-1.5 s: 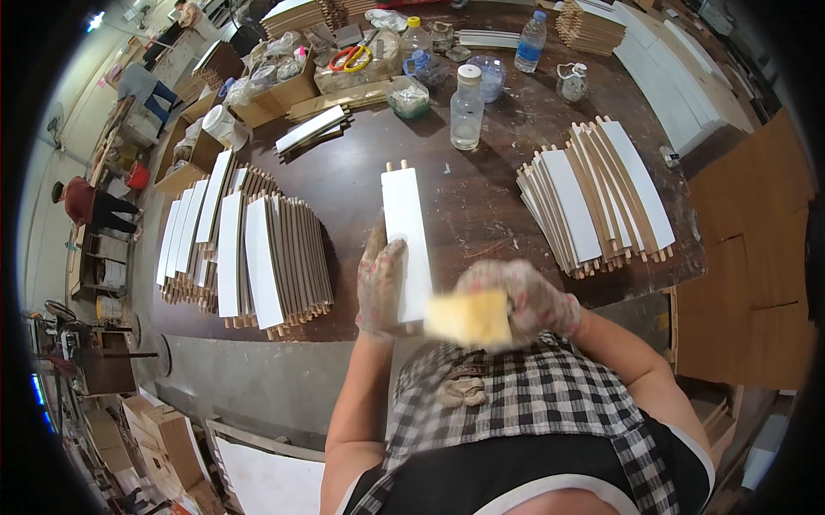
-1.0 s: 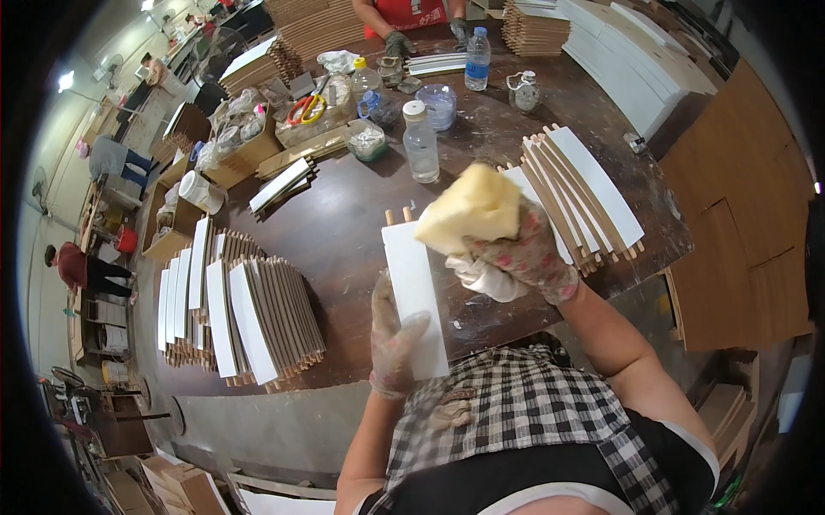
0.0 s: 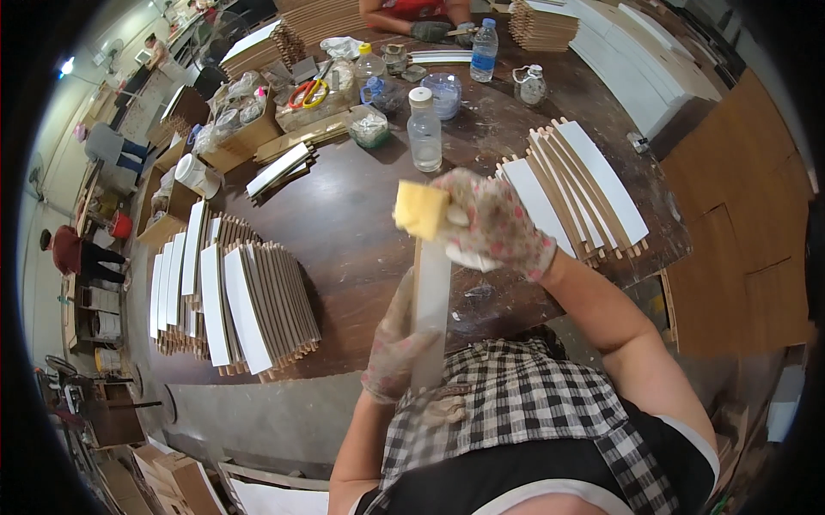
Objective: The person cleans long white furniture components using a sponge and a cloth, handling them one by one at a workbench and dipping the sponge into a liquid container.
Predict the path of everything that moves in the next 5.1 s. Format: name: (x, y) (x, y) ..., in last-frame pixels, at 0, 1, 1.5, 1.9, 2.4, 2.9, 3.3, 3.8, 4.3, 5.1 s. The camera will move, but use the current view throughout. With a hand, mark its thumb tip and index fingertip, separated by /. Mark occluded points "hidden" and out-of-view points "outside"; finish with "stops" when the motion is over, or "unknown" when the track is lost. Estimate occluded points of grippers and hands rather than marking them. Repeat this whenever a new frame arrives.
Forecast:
yellow sponge: (420, 210) (493, 202) (478, 310) (471, 319) (463, 326) (493, 280) (490, 216) (386, 286) (511, 179) (481, 191)
white cloth: (472, 256) (512, 277) (496, 359) (489, 359) (484, 354) (507, 330) (502, 288) (505, 272) (507, 257) (484, 267)
white slat with dowels: (431, 309) (384, 279) (395, 288) (388, 290) (383, 283) (382, 279) (388, 274) (387, 217) (394, 268) (387, 283)
left hand: (443, 333)/(421, 273) (361, 270)/(375, 254) (388, 268)/(389, 251) (381, 265)/(380, 249) (378, 261)/(377, 245) (370, 258)/(366, 237) (358, 246)/(381, 237) (367, 248)/(394, 230) (360, 252)/(393, 234) (352, 250)/(396, 226)
right hand: (437, 226)/(438, 199) (509, 235)/(484, 216) (483, 342)/(465, 291) (471, 348)/(450, 297) (490, 333)/(461, 304) (521, 273)/(465, 267) (529, 226)/(477, 221) (385, 306)/(374, 245) (518, 200)/(501, 177) (486, 217)/(476, 204)

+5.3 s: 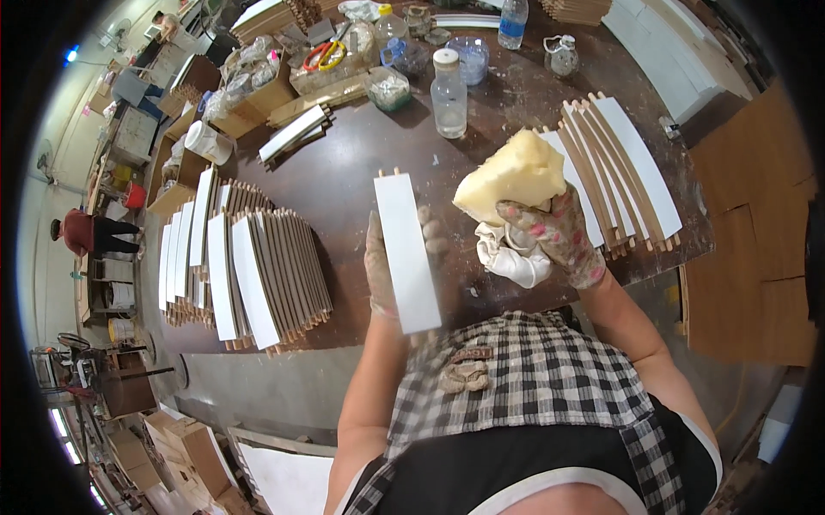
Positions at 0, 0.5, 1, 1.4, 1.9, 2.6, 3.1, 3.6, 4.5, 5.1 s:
yellow sponge: (511, 176) (529, 223) (507, 250) (497, 278) (457, 180) (453, 208) (491, 163) (495, 204) (512, 226) (584, 278)
white cloth: (512, 255) (542, 296) (520, 313) (523, 322) (483, 246) (462, 280) (481, 241) (497, 276) (513, 294) (572, 324)
white slat with dowels: (407, 254) (400, 235) (393, 247) (428, 267) (450, 286) (464, 317) (318, 286) (241, 265) (246, 276) (246, 276)
left hand: (377, 213)/(423, 194) (311, 225)/(361, 181) (314, 215)/(366, 178) (375, 211)/(422, 206) (423, 246)/(438, 227) (416, 228)/(443, 216) (313, 259)/(272, 226) (260, 262)/(231, 241) (303, 267)/(254, 234) (483, 225)/(470, 204)
right hand: (500, 216)/(505, 188) (536, 246)/(523, 209) (509, 286)/(502, 230) (523, 294)/(494, 245) (455, 219)/(452, 174) (446, 244)/(449, 197) (480, 193)/(481, 160) (489, 239)/(487, 204) (503, 267)/(504, 230) (604, 293)/(574, 258)

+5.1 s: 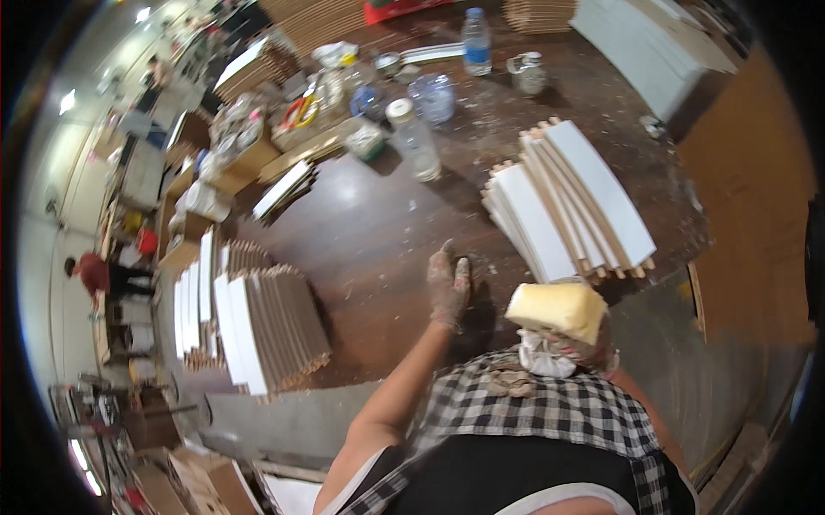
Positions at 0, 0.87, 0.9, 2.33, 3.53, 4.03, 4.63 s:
yellow sponge: (557, 310) (495, 314) (497, 315) (532, 278) (437, 358) (465, 320) (448, 373)
white cloth: (547, 357) (500, 358) (503, 359) (523, 339) (461, 396) (476, 379) hidden
white slat with dowels: (538, 221) (538, 221) (538, 221) (458, 230) (363, 316) (373, 313) (361, 333)
left hand: (463, 262)/(449, 242) (351, 299)/(342, 287) (363, 286)/(353, 272) (435, 232)/(456, 224) (359, 316)/(382, 304) (372, 307)/(377, 277) (363, 319)/(365, 300)
right hand: (575, 325)/(548, 289) (491, 342)/(494, 293) (491, 342)/(496, 294) (527, 305)/(532, 267) (470, 351)/(429, 319) (467, 351)/(447, 305) (447, 394)/(433, 348)

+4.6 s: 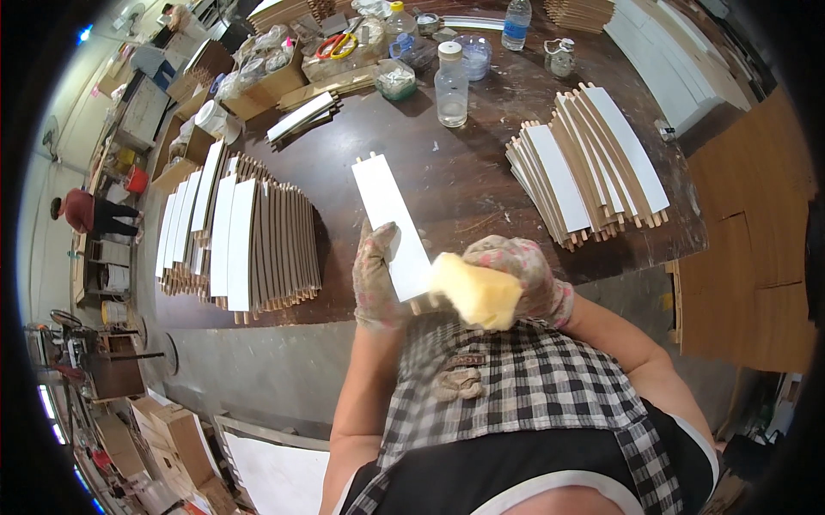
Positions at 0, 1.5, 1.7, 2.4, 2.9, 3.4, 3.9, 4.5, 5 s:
yellow sponge: (476, 290) (463, 266) (471, 253) (388, 209) (371, 235) (497, 191) (446, 163) (459, 290) (393, 186)
white cloth: hidden hidden (485, 307) hidden hidden (499, 266) (464, 226) (494, 321) (421, 240)
white slat with dowels: (393, 228) (377, 219) (376, 219) (428, 212) (397, 168) (391, 222) (408, 237) (371, 213) (439, 268)
left hand: (386, 228)/(389, 212) (378, 225)/(378, 201) (376, 223)/(379, 201) (405, 225)/(421, 203) (381, 223)/(405, 209) (383, 208)/(392, 197) (397, 226)/(381, 190) (361, 202)/(349, 173) (410, 216)/(418, 198)
right hand: (469, 317)/(466, 257) (471, 292)/(454, 242) (483, 290)/(456, 237) (396, 222)/(389, 155) (381, 252)/(365, 191) (487, 230)/(485, 185) (438, 199)/(432, 156) (477, 292)/(445, 248) (402, 200)/(393, 149)

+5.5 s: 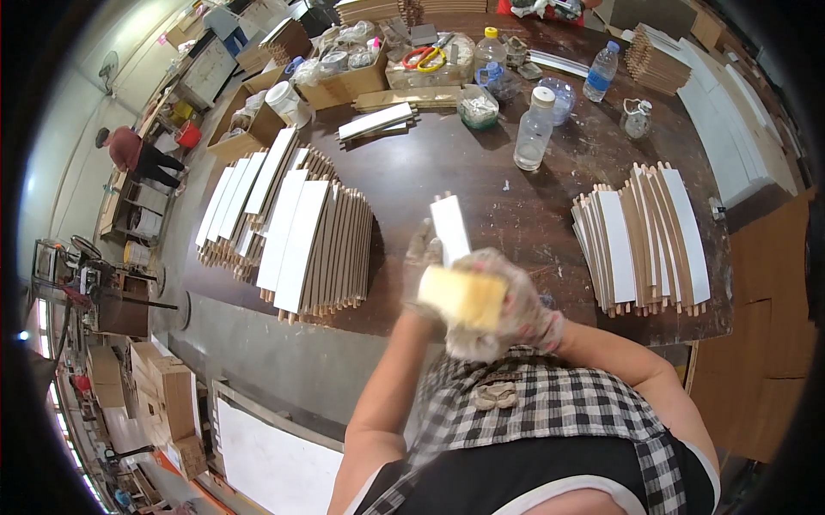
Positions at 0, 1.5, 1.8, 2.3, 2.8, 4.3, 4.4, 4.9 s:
yellow sponge: (462, 296) (585, 346) (580, 334) (573, 334) (593, 329) (586, 286) (581, 284) (597, 244)
white cloth: (473, 342) (581, 383) (571, 371) (567, 375) (581, 368) (573, 342) (569, 343) (586, 312)
white slat with dowels: (452, 236) (378, 260) stops
white slat with dowels: (619, 246) (619, 246) (619, 246) (585, 244) (571, 245) (576, 230) (573, 230) (510, 292)
small stack of white slats: (594, 252) (594, 252) (603, 246) (595, 248) (585, 221) stops
left hand: (445, 241)/(444, 226) (561, 194)/(570, 196) (562, 181)/(571, 187) (560, 183)/(565, 189) (553, 216)/(551, 215) (568, 246)/(569, 219) (565, 248)/(564, 219) (522, 293)/(533, 256)
right hand: (462, 318)/(462, 263) (580, 364)/(599, 333) (569, 350)/(592, 328) (562, 354)/(582, 328) (584, 346)/(598, 315) (602, 307)/(584, 287) (576, 309)/(580, 282) (596, 269)/(585, 242)

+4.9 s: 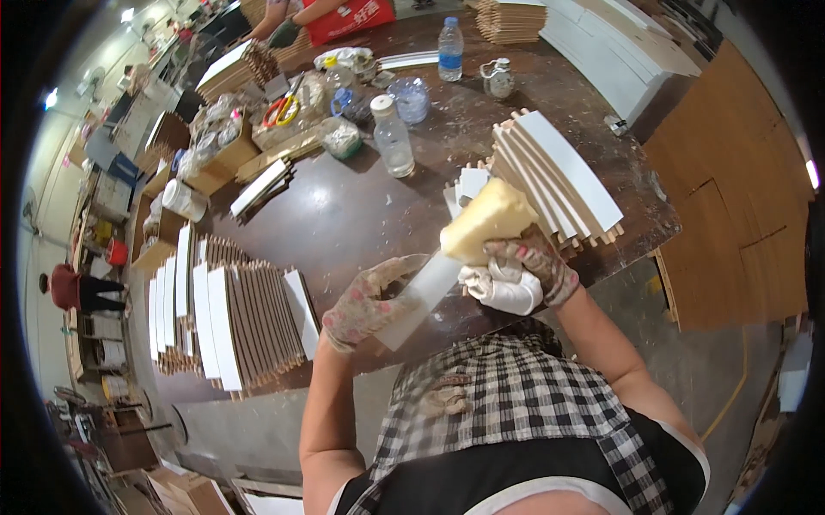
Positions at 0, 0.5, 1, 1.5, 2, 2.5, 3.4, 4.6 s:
yellow sponge: (487, 220) (431, 271) (447, 246) (457, 219) (388, 205) (401, 239) (390, 290) (372, 253)
white cloth: (503, 287) (472, 312) (472, 304) (478, 292) (406, 271) (417, 301) (412, 334) (388, 300)
white slat with dowels: (420, 299) (382, 342) (433, 338) (371, 308) (369, 315) (361, 301) (350, 286) (350, 302)
left hand: (419, 299)/(421, 260) (334, 311)/(353, 284) (423, 351)/(429, 319) (354, 293)/(343, 270) (353, 290)/(344, 260) (339, 274)/(332, 248) (325, 259)/(319, 237) (329, 276)/(330, 250)
right hand: (494, 244)/(476, 223) (437, 287)/(426, 272) (455, 265)/(444, 261) (492, 254)/(460, 247) (387, 249)/(384, 211) (419, 271)/(389, 242) (415, 301)/(387, 276) (371, 276)/(362, 235)

